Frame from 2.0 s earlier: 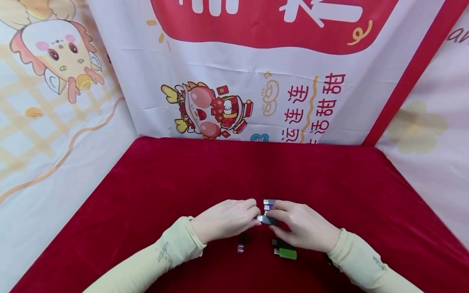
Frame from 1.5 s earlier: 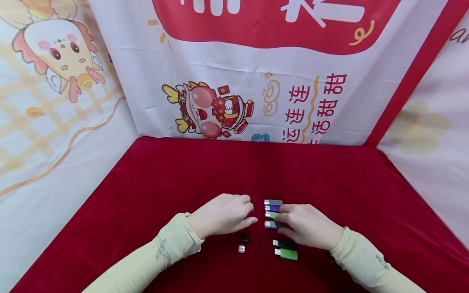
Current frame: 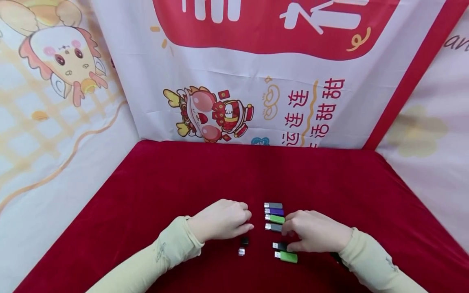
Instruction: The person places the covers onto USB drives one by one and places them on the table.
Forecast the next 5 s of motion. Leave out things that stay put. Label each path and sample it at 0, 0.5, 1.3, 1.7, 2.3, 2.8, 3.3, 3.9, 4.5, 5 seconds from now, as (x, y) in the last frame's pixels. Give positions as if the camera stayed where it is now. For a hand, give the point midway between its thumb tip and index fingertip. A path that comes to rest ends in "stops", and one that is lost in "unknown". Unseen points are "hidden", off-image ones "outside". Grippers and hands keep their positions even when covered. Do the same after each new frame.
black USB drive: (283, 247) (283, 246) (282, 245) (283, 243) (283, 242) (283, 241) (281, 236) (279, 231) stops
left hand: (244, 225) (243, 224) (242, 226) (241, 226) (241, 226) (240, 225) (240, 226) (240, 233) (239, 236) (239, 238)
right hand: (281, 244) (281, 244) (280, 245) (280, 244) (283, 244) (285, 243) (282, 239) (279, 234) stops

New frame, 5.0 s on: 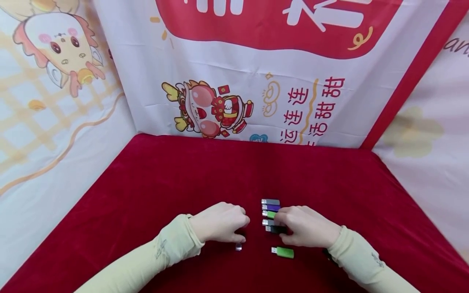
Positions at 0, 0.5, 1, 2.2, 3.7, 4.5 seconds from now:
black USB cap: hidden (242, 235) (243, 234) (250, 224) (258, 220) (262, 222)
left hand: (237, 234) (237, 236) (237, 237) (244, 223) (255, 220) (256, 222)

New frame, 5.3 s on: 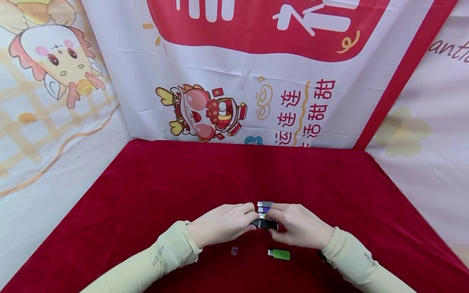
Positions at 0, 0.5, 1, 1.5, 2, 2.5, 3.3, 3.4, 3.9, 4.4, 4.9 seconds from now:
black USB drive: (269, 225) (269, 225) (270, 224) (270, 223) (269, 224) (270, 227) (271, 232) stops
black USB cap: (257, 223) (258, 224) (258, 220) (258, 221) (258, 222) (258, 226) (262, 231) stops
left hand: (252, 224) (253, 225) (252, 222) (250, 222) (251, 224) (250, 228) (243, 227) stops
right hand: (265, 226) (265, 228) (265, 226) (264, 226) (263, 227) (264, 229) (269, 235) stops

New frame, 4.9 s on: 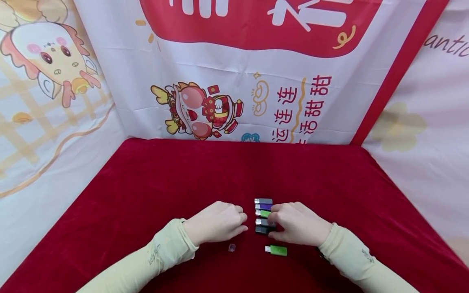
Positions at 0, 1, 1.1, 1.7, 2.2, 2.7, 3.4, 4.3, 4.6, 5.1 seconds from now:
green USB drive: (277, 251) (277, 251) (277, 251) (277, 251) (276, 250) (276, 251) (274, 249) (269, 235) stops
left hand: (238, 226) (236, 226) (236, 226) (236, 226) (236, 227) (236, 226) (235, 225) (228, 220) (226, 231) (225, 244)
right hand: (267, 232) (277, 251) (276, 252) (274, 255) (275, 253) (274, 252) (273, 250) (266, 238) stops

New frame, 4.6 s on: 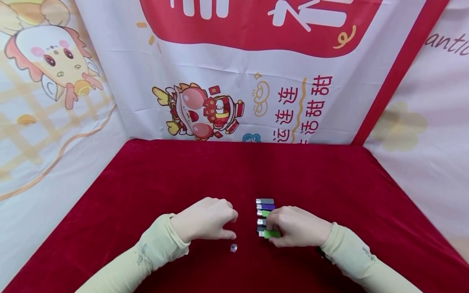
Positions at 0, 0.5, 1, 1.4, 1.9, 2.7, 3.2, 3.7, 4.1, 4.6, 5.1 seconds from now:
green USB drive: (270, 234) (271, 233) (270, 233) (270, 233) (270, 232) (266, 228) (265, 227) (265, 228) (265, 227) (264, 226) (264, 221)
clear USB cap: (234, 247) (234, 247) (235, 246) (235, 246) (239, 243) (246, 223) (249, 226) (251, 226) (251, 226) (253, 225) (253, 220)
left hand: (228, 231) (226, 244) (227, 248) (228, 248) (230, 241) (241, 225) (243, 226) (245, 226) (245, 225) (246, 223) (246, 222)
right hand: (267, 237) (268, 235) (266, 235) (267, 236) (267, 235) (262, 230) (262, 229) (261, 230) (260, 229) (259, 228) (258, 225)

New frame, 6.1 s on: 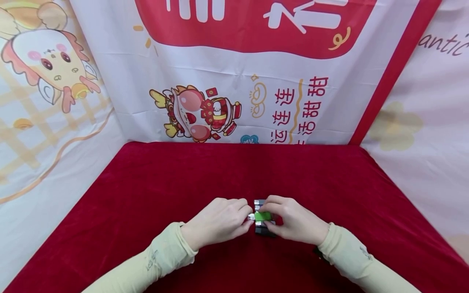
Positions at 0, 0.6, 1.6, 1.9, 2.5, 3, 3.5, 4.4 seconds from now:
green USB drive: (262, 216) (261, 215) (261, 217) (262, 220) (267, 227) (265, 236) (266, 239) (267, 240)
clear USB cap: (251, 216) (251, 215) (252, 217) (253, 220) (259, 229) (256, 238) stops
left hand: (244, 218) (244, 216) (245, 219) (247, 222) (239, 226) (234, 226) stops
right hand: (258, 220) (257, 220) (257, 222) (258, 225) (266, 229) (263, 239) (267, 242) (268, 242)

